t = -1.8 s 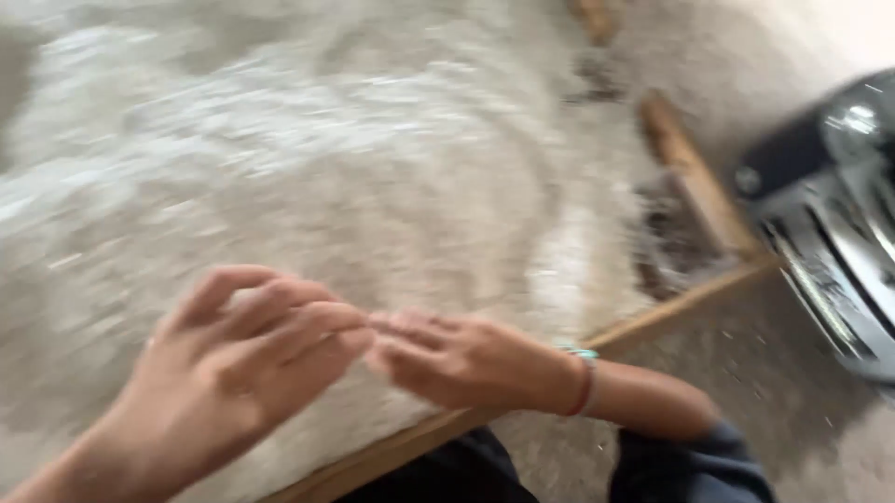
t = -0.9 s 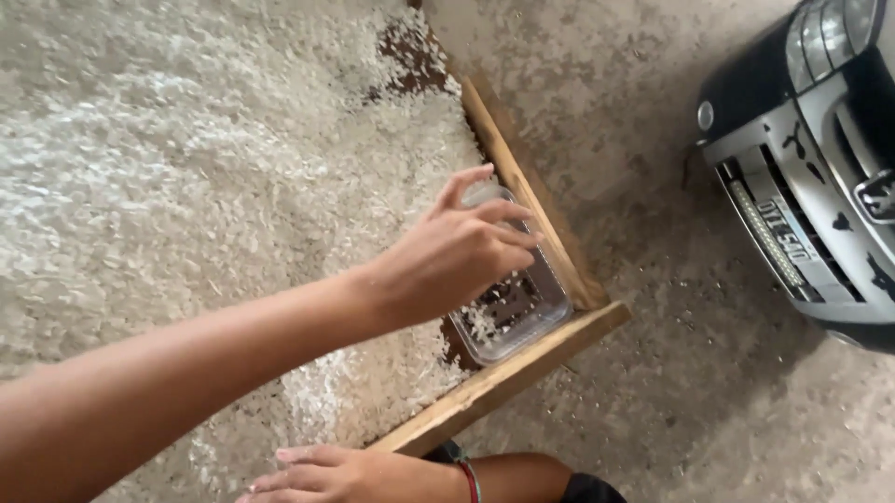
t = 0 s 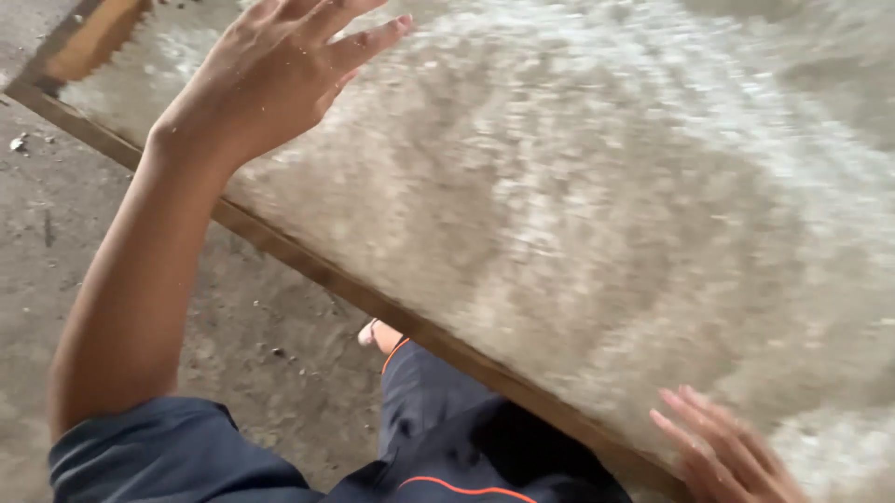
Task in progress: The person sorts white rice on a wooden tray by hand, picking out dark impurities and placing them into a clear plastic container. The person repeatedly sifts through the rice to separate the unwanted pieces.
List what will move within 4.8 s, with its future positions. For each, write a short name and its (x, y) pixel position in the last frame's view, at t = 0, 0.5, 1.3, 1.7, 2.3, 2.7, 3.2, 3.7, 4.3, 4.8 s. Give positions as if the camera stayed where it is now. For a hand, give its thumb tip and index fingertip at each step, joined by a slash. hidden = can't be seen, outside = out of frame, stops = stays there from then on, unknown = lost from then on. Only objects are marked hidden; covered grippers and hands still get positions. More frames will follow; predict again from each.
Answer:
pile of white rice: (587, 182) (587, 182) (505, 197) (462, 203) (480, 167) (466, 208) (464, 196) (470, 193) (493, 213) (489, 178)
left hand: (342, 67)/(400, 26) (238, 79)/(280, 78) (280, 190)/(296, 189) (300, 239)/(343, 260) (430, 184)/(471, 207) (452, 135)/(459, 152) (319, 208)/(353, 217) (412, 211)/(433, 230) (446, 138)/(476, 160) (385, 162)/(434, 202)
right hand: (690, 460)/(657, 418) (443, 305)/(398, 296) (459, 190)/(426, 174) (489, 161)/(488, 151) (497, 163)/(501, 159) (496, 166)/(502, 167) (504, 201)/(505, 197) (499, 212)/(501, 201) (510, 192)/(511, 194) (511, 196)/(512, 183)

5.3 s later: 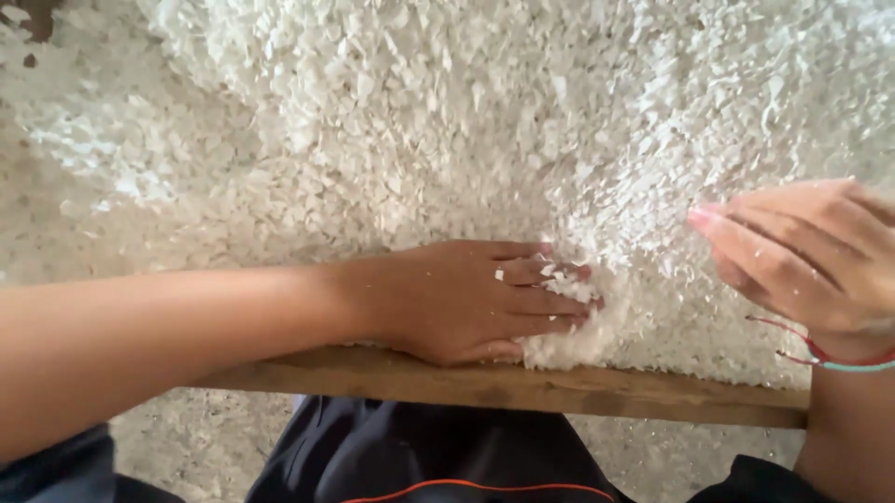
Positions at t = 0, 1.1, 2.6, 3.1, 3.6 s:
pile of white rice: (489, 154) (545, 166) (432, 95) (418, 55) (413, 72)
left hand: (530, 355)/(588, 319) (455, 182)/(521, 173) (381, 206)/(436, 229) (421, 140)/(509, 150) (384, 193)/(450, 200)
right hand: (705, 234)/(702, 223) (596, 346)/(543, 359) (574, 49)/outside unknown

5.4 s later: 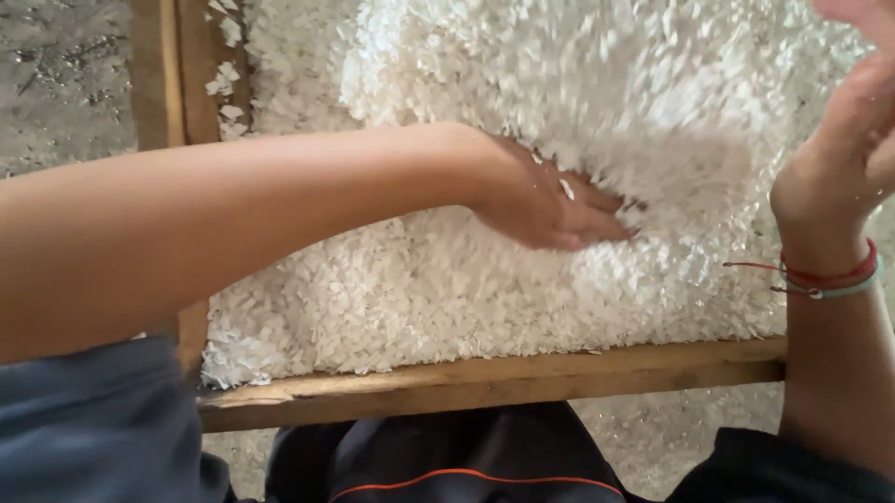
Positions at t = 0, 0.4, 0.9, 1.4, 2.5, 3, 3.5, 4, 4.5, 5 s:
pile of white rice: (587, 112) (596, 106) (596, 106) (544, 127) (531, 109) (582, 101) (584, 95) (562, 103) (561, 66) (567, 90)
left hand: (600, 247)/(634, 234) (537, 230)/(566, 199) (480, 169)/(550, 106) (509, 62)/(563, 32) (381, 11)/outside (332, 2)/outside outside outside outside outside
right hand: (884, 62)/(826, 6) (784, 44)/(756, 31) (486, 282)/(428, 288) (328, 232)/(254, 223) (349, 332)/(273, 357) (437, 149)/(444, 121) (435, 190)/(429, 166) (556, 319)/(476, 342) (437, 133)/(375, 160) (461, 193)/(439, 183)

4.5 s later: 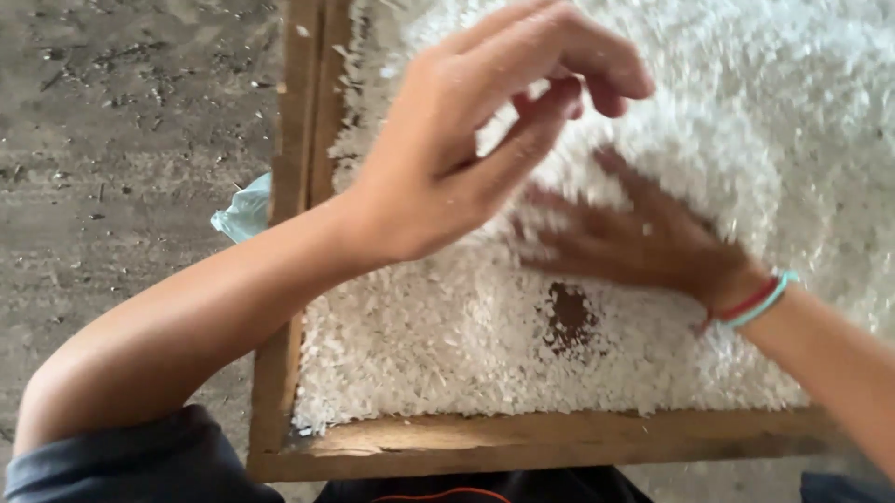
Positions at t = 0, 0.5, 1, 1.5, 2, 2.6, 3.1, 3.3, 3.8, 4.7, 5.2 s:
pile of white rice: (657, 154) (648, 167) (679, 192) (698, 192) (666, 148) (688, 192) (830, 203) (833, 197) (824, 155) outside outside
left hand: (544, 84)/(629, 90) (560, 85)/(620, 95) (628, 391)/(638, 391) (702, 362)/(784, 389) (738, 243)/(801, 239) (705, 302)/(712, 284) (888, 372)/outside (867, 345)/outside outside outside unknown
right hand: (535, 198)/(491, 223) (550, 253)/(526, 241) (861, 268)/(829, 241) outside outside outside outside outside outside outside outside

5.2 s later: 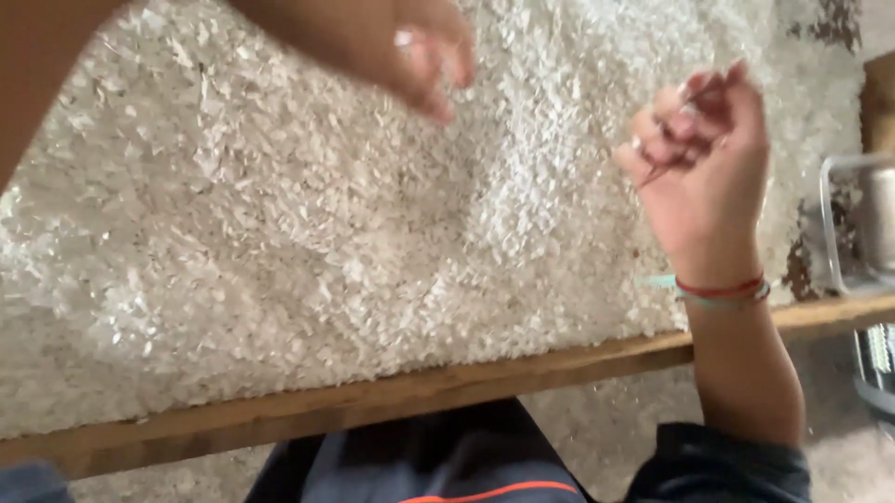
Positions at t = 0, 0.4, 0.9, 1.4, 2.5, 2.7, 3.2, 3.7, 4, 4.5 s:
pile of white rice: (378, 168) (378, 168) (507, 133) (483, 159) (521, 129) (515, 128) (528, 138) (513, 171) (497, 158) (480, 174)
right hand: (725, 69)/(695, 104) (757, 142)/(722, 124) (872, 106)/(772, 95) outside/(811, 111) (868, 122)/(865, 102) (885, 120)/(862, 100) (886, 105)/(868, 87) outside/(873, 100) outside/(852, 106) outside/(861, 102)

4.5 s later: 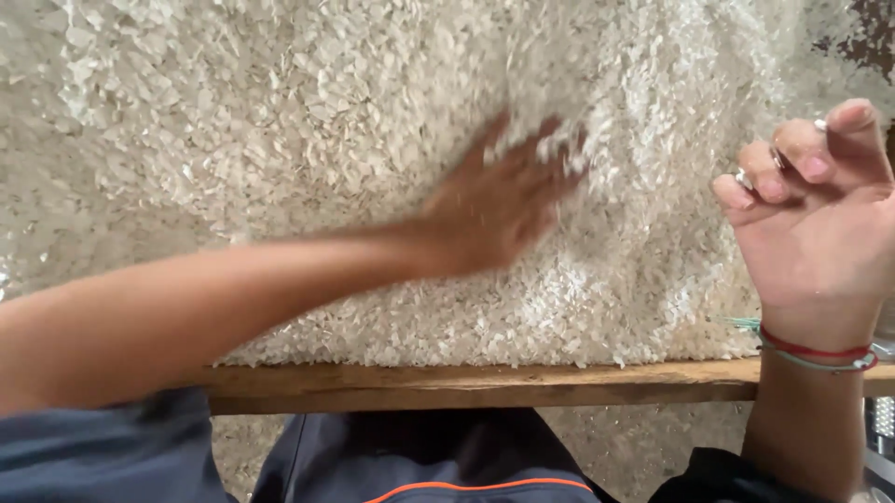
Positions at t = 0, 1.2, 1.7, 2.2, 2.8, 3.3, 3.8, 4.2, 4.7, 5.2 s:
pile of white rice: (406, 140) (515, 71) (470, 145) (468, 95) (507, 94) (468, 130) (463, 67) stops
left hand: (566, 224)/(594, 165) (664, 156)/(727, 127) (644, 320)/(670, 280) (666, 204)/(609, 228) (716, 172)/(795, 175) (768, 231)/(788, 162) (763, 285)/(732, 246) (834, 164)/(885, 142) outside (762, 120)/(739, 142)
right hand: (890, 129)/(846, 116) outside outside outside/(846, 136) outside outside outside outside outside outside

